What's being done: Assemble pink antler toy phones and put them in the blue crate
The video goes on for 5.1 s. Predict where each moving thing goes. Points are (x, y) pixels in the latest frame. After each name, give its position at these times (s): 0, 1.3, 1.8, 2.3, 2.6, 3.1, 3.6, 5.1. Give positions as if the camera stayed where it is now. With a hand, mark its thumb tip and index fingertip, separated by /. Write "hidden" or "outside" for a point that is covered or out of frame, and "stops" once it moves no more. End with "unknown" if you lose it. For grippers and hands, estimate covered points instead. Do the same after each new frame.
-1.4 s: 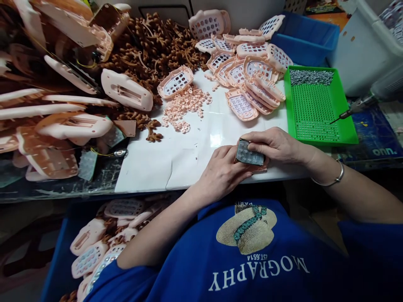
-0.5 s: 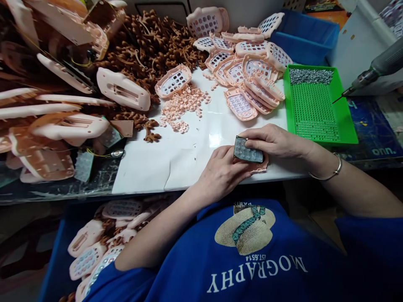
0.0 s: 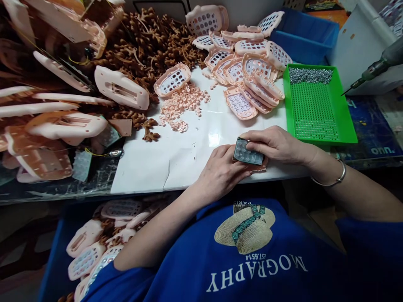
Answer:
green circuit board with keypad membrane: (248, 152) (252, 149) (250, 147) (251, 151) (256, 150) (251, 152) (254, 148) (237, 163)
pink toy phone back shell: (253, 165) (254, 165) (254, 164) (254, 166) (253, 165) (253, 166) (253, 165) (236, 164)
left hand: (249, 172)/(259, 161) (250, 172)/(251, 160) (249, 171)/(251, 160) (249, 172)/(252, 160) (250, 171)/(251, 162) (251, 172)/(252, 162) (249, 169)/(252, 161) (235, 175)/(229, 140)
right hand: (245, 146)/(234, 141) (252, 145)/(242, 142) (249, 142)/(240, 139) (251, 146)/(238, 140) (255, 145)/(244, 139) (250, 148)/(240, 143) (252, 144)/(245, 142) (243, 170)/(237, 154)

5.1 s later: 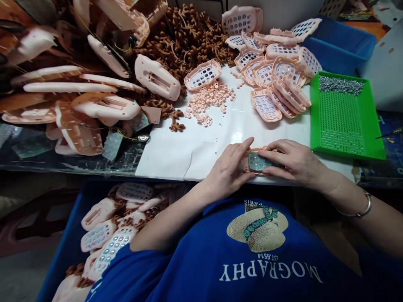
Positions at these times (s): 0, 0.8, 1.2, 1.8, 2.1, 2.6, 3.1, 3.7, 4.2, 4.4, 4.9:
green circuit board with keypad membrane: (259, 162) (260, 161) (266, 158) (269, 156) (289, 157) (293, 157) (291, 159) (291, 159) (292, 160) (291, 160) (288, 157)
pink toy phone back shell: (258, 163) (259, 162) (266, 161) (270, 160) (289, 160) (292, 160) (290, 161) stops
gray electric screwdriver: (397, 132) (397, 132) (397, 132) outside outside outside outside outside outside outside outside
left hand: (254, 173)/(257, 138) (256, 174)/(257, 138) (265, 180)/(268, 160) (261, 167)/(270, 158) (281, 166)/(288, 157) (283, 164)/(292, 158) (282, 167)/(288, 161) (282, 168)/(283, 164) (283, 168)/(286, 163) (282, 167)/(288, 161) (276, 165)/(291, 157)
right hand: (264, 170)/(258, 154) (263, 170)/(258, 155) (262, 168)/(261, 152) outside outside outside outside (376, 108)/(391, 80) (344, 114)/(351, 105) (359, 110)/(379, 86) outside

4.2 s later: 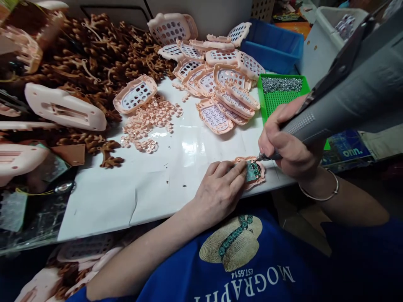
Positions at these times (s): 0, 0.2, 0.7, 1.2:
gray electric screwdriver: (346, 101) (365, 66) outside outside
right hand: (267, 134)/(275, 120) (276, 130)/(288, 101) (359, 61)/(378, 52) (348, 71)/(357, 66)

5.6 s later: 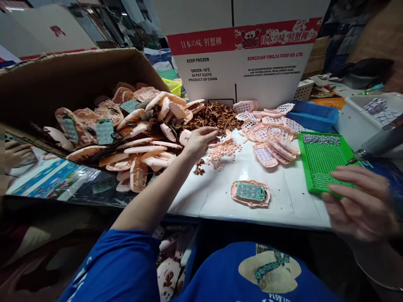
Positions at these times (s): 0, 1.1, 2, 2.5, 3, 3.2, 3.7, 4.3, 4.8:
green circuit board with keypad membrane: (250, 192) (250, 192) (250, 192) (259, 193) stops
pink toy phone back shell: (251, 194) (251, 194) (251, 194) (260, 194) stops
brown antler piece: hidden (267, 178) (272, 181) (275, 189) (276, 195) stops
left hand: (223, 131)/(220, 132) (264, 184)/(261, 183) (269, 186)/(268, 180) (263, 203)/(267, 183) (261, 205)/(265, 193) stops
right hand: (315, 195)/(324, 192) (276, 192)/(276, 181) (281, 186)/(281, 171) (275, 200)/(275, 199) (271, 201)/(276, 203) (271, 200)/(276, 204) (278, 190)/(279, 186) (269, 187)/(267, 186) (265, 186)/(269, 188)

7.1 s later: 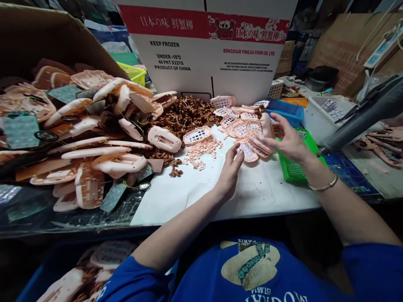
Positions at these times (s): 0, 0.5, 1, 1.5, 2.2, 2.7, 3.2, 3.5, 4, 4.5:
pink toy phone back shell: (267, 129) (265, 133) (262, 133) (254, 165) (243, 185) (255, 190) (258, 183) (257, 179) (260, 176) (282, 193)
gray electric screwdriver: (365, 119) (365, 119) (365, 119) (365, 119) (365, 119) (365, 119) (365, 119) (365, 119) (365, 119) (399, 106)
brown antler piece: (261, 111) (251, 127) (249, 126) (235, 155) (234, 178) (250, 183) (251, 163) (245, 157) (268, 159) (282, 167)
pink toy phone front shell with keypad holes: (262, 142) (262, 142) (261, 138) (252, 171) (245, 192) (256, 196) (259, 189) (262, 185) (266, 179) hidden
left hand: (243, 151)/(242, 145) (250, 159)/(250, 156) (250, 159)/(248, 154) (252, 173)/(252, 160) (249, 194)/(252, 179) (255, 198)/(255, 184) (251, 176)/(250, 173) (254, 176)/(249, 167) (266, 185)/(262, 168) (289, 180)/(284, 181)
right hand: (260, 143)/(264, 118) (263, 141)/(259, 125) (260, 142)/(252, 122) (256, 183)/(247, 153) (251, 202)/(250, 175) (260, 189)/(259, 182) (266, 185)/(263, 171) (267, 189)/(259, 190) (379, 157)/outside (335, 128)/(340, 120)

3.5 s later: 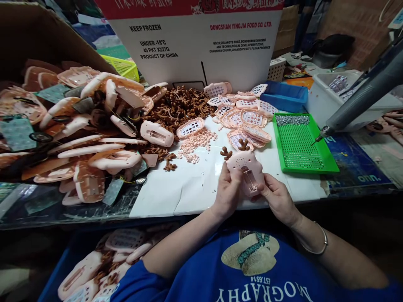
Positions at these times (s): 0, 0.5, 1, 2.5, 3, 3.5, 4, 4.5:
pink toy phone back shell: (247, 172) (251, 169) (275, 186) stops
gray electric screwdriver: (362, 98) (362, 98) outside (373, 115) (360, 98) (352, 88) (334, 92) (364, 98)
brown antler piece: (235, 149) (259, 151) (276, 158) (274, 159) stops
pink toy phone front shell with keypad holes: (250, 180) (255, 173) hidden hidden hidden hidden hidden hidden
left hand: (242, 170)/(240, 160) (256, 179)/(253, 161) (282, 173)/(279, 173) (284, 171)/(281, 169) (285, 171)/(280, 172) (281, 172)/(275, 168) (281, 171)/(274, 168) (281, 175)/(276, 168)
right hand: (257, 183)/(251, 183) (388, 144)/outside (338, 111)/(346, 101) (314, 139)/(320, 118) unknown

